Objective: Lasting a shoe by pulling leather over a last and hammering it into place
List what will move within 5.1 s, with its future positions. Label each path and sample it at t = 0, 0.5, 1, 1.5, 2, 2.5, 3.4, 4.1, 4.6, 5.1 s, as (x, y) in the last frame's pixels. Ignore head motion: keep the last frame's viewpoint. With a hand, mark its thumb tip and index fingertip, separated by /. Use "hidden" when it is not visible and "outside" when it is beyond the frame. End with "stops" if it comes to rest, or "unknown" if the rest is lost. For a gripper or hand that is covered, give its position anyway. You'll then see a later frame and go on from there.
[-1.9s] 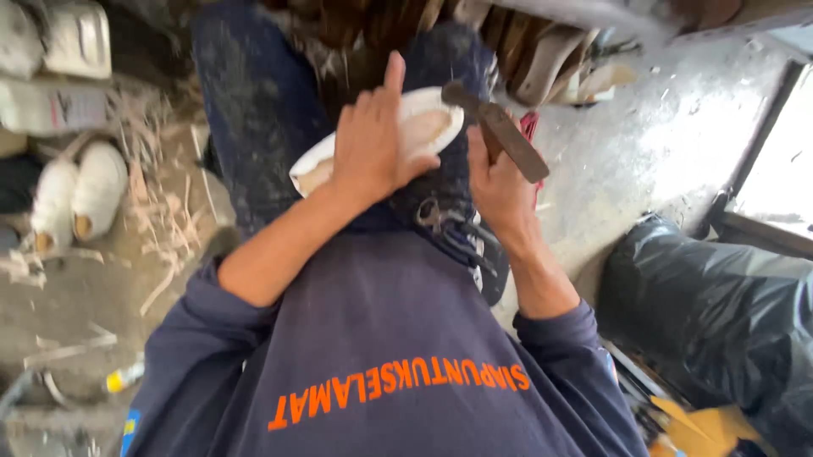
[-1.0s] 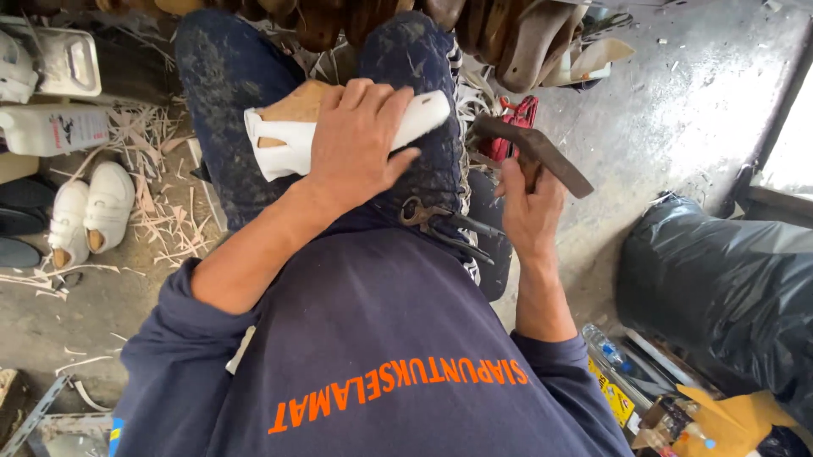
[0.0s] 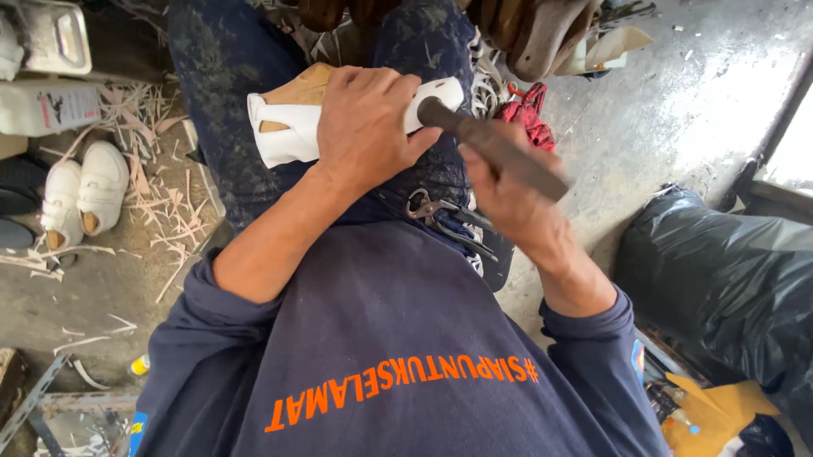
white leather shoe on wooden last: (348, 114) (358, 118) (360, 117) (357, 114) (360, 116) (372, 120) (371, 125) (376, 122) (376, 126) (380, 158)
cobbler's hammer with wooden handle: (495, 149) (554, 135) (549, 152) (557, 137) (568, 127) (570, 122) (558, 165) (566, 139) (558, 127) (537, 125)
left hand: (441, 128)/(415, 93) (468, 125)/(439, 96) (458, 126)/(433, 101) (459, 126)/(433, 99) (459, 130)/(434, 102) (469, 138)/(449, 106) (459, 148)/(447, 115) (458, 143)/(448, 110) (454, 145)/(447, 113) (430, 212)/(433, 158)
right hand: (472, 148)/(482, 137) (528, 143)/(538, 117) (510, 146)/(530, 142) (505, 132)/(515, 115) (528, 130)/(537, 111) (534, 120)/(531, 111) (515, 153)/(532, 144) (522, 137)/(530, 120) (514, 121)/(528, 135) (507, 125)/(516, 148)

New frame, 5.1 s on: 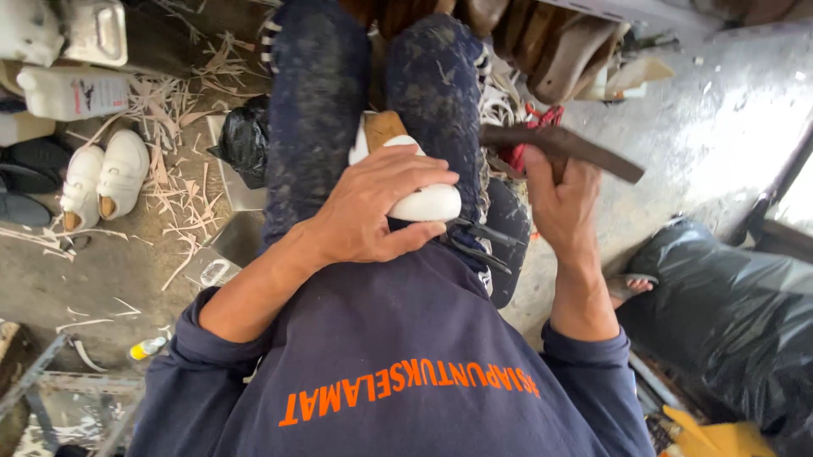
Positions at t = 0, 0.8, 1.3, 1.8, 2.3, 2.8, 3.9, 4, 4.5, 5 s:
white leather shoe on wooden last: (404, 171) (391, 175) (385, 163) (387, 162) (391, 159) (420, 112) (427, 101) (425, 100) (425, 98) (418, 132)
cobbler's hammer with wooden handle: (559, 150) (512, 273) (525, 228) (509, 220) (471, 236) (485, 199) stops
left hand: (448, 228)/(455, 176) (440, 214)/(440, 171) (427, 201)/(433, 157) (420, 194)/(428, 153) (411, 193)/(421, 147) (432, 110)/(433, 80) (443, 102)/(442, 75) (443, 99)/(441, 76) (444, 99)/(446, 76) (448, 164)/(450, 116)
right hand: (529, 147)/(535, 170) (472, 266)/(479, 245) (490, 211)/(510, 213) (477, 206)/(492, 200) (468, 211)/(490, 231) outside outside outside outside (529, 66)/(526, 59)

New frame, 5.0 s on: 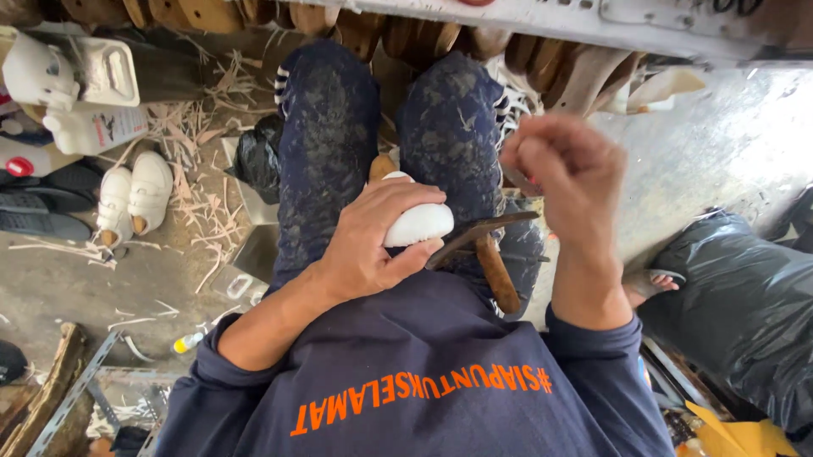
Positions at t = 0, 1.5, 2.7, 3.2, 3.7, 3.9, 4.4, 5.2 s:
white leather shoe on wooden last: (409, 212) (411, 194) (403, 179) (389, 187) (393, 198) (388, 192) (394, 191) (383, 187)
cobbler's hammer with wooden handle: (486, 248) (486, 248) (486, 248) (493, 264) (483, 185) (552, 221) (499, 230) (450, 218)
left hand: (439, 245)/(441, 194) (435, 214)/(438, 166) (426, 179)/(427, 139) (407, 169)/(419, 135) (409, 172)/(414, 138) (405, 171)/(414, 139) (410, 168)/(420, 134) (396, 159)/(405, 130)
right hand: (524, 138)/(521, 131) (443, 218)/(453, 206) (435, 192)/(450, 167) (482, 272)/(503, 264) (457, 187)/(479, 164) (525, 211)/(529, 195) (489, 226)/(487, 233) (456, 263)/(462, 265)

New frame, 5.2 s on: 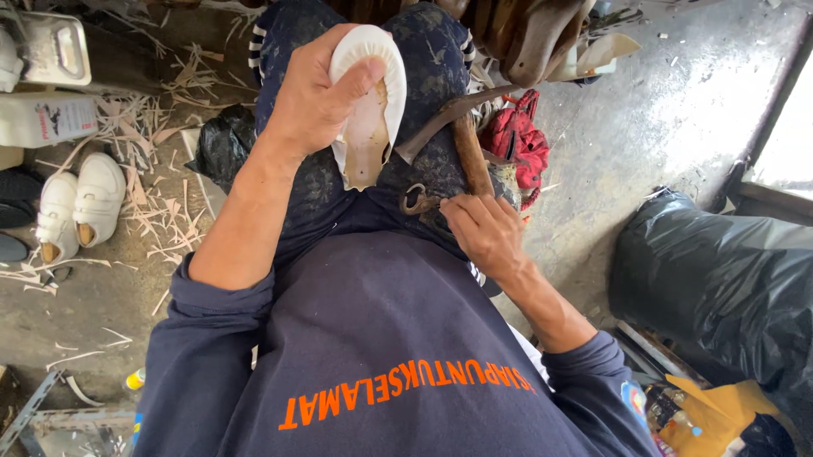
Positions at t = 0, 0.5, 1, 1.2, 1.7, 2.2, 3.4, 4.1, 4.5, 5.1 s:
white leather shoe on wooden last: (367, 107) (369, 106) (383, 97) (388, 89) (388, 88) (392, 91) (378, 105) (378, 115) (384, 111) (401, 142)
cobbler's hammer with wooden handle: (464, 131) (464, 131) (464, 131) (464, 131) (464, 131) (464, 131) (528, 140) (468, 77) (497, 103) (596, 162)
small shoe nail: hidden hidden (415, 74) (416, 87) (416, 91) (410, 91) hidden hidden hidden hidden
left hand: (381, 64)/(386, 49) (386, 65)/(390, 48) (402, 86)/(402, 56) (409, 89)/(409, 53) (412, 94)/(409, 48) (412, 95)/(412, 55) (396, 79)/(401, 55) (401, 86)/(403, 58) (413, 90)/(404, 44) (468, 169)/(464, 125)
right hand: (442, 205)/(448, 207) (489, 168)/(500, 161) (443, 73)/(447, 62) (422, 86)/(435, 71) (414, 100)/(427, 84) (415, 91)/(425, 76) (497, 177)/(508, 164) (452, 127)/(469, 107) (462, 130)/(479, 120) (563, 172)/(548, 198)

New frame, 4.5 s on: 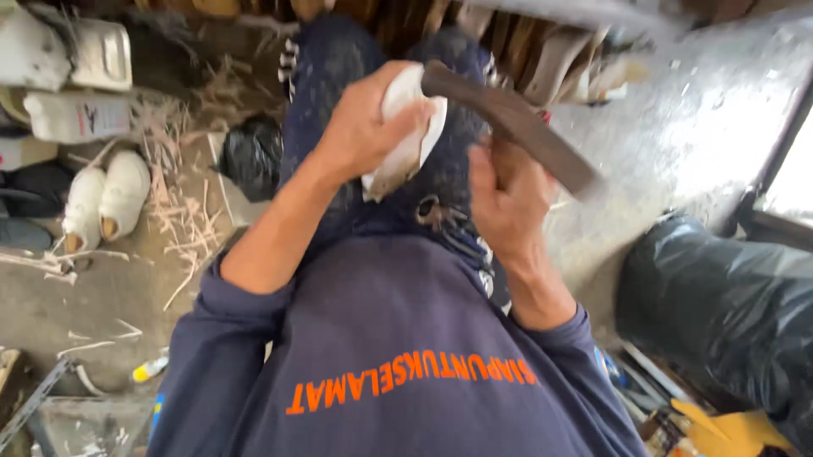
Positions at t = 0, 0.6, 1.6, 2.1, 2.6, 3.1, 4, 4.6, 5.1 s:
white leather shoe on wooden last: (405, 132) (420, 161) (418, 168) (434, 185) (414, 196) (404, 195) (373, 191) (366, 190) (350, 158)
cobbler's hammer with wooden handle: (511, 128) (593, 184) (538, 197) (584, 168) (539, 251) (527, 248) (505, 204) (472, 212) (481, 178)
left hand: (433, 114)/(427, 74) (482, 188)/(479, 148) (487, 188)/(480, 152) (466, 223)/(471, 178) (449, 232)/(454, 192) (440, 229)/(443, 190) (391, 214)/(398, 177) (383, 205)/(390, 174) (359, 158)/(365, 119)
right hand: (477, 152)/(493, 143) (571, 194)/(558, 218) (528, 201)/(529, 176) (556, 177)/(551, 215) (515, 247)/(516, 237) (510, 239)/(514, 232) (473, 216)/(485, 233) (446, 219)/(455, 193) (452, 184)/(456, 174)

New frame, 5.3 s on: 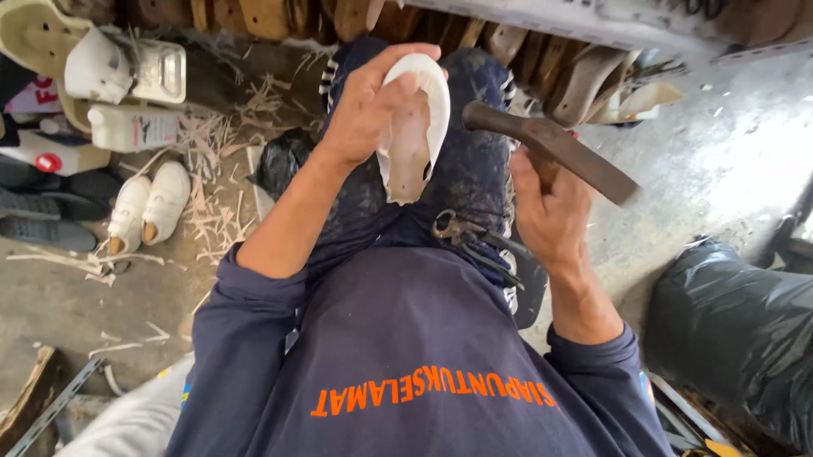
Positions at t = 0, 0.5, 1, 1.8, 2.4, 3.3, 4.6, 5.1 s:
white leather shoe on wooden last: (413, 127) (397, 139) (429, 159) (424, 161) (430, 160) (432, 162) (457, 125) (456, 114)
cobbler's hammer with wooden handle: (546, 149) (609, 25) (595, 14) outside stops
dark metal lasting pincers: (475, 241) (475, 241) (475, 241) (475, 241) (475, 241) (475, 241) (495, 211) (488, 192)
left hand: (411, 77)/(437, 53) (394, 147)/(397, 90) (414, 217)/(396, 172) (393, 128)/(390, 123) (424, 88)/(420, 79) (422, 107)/(428, 77) (467, 169)/(448, 64) (463, 159)/(447, 53)
right hand: (521, 155)/(527, 133) (587, 29)/(586, 28) unknown

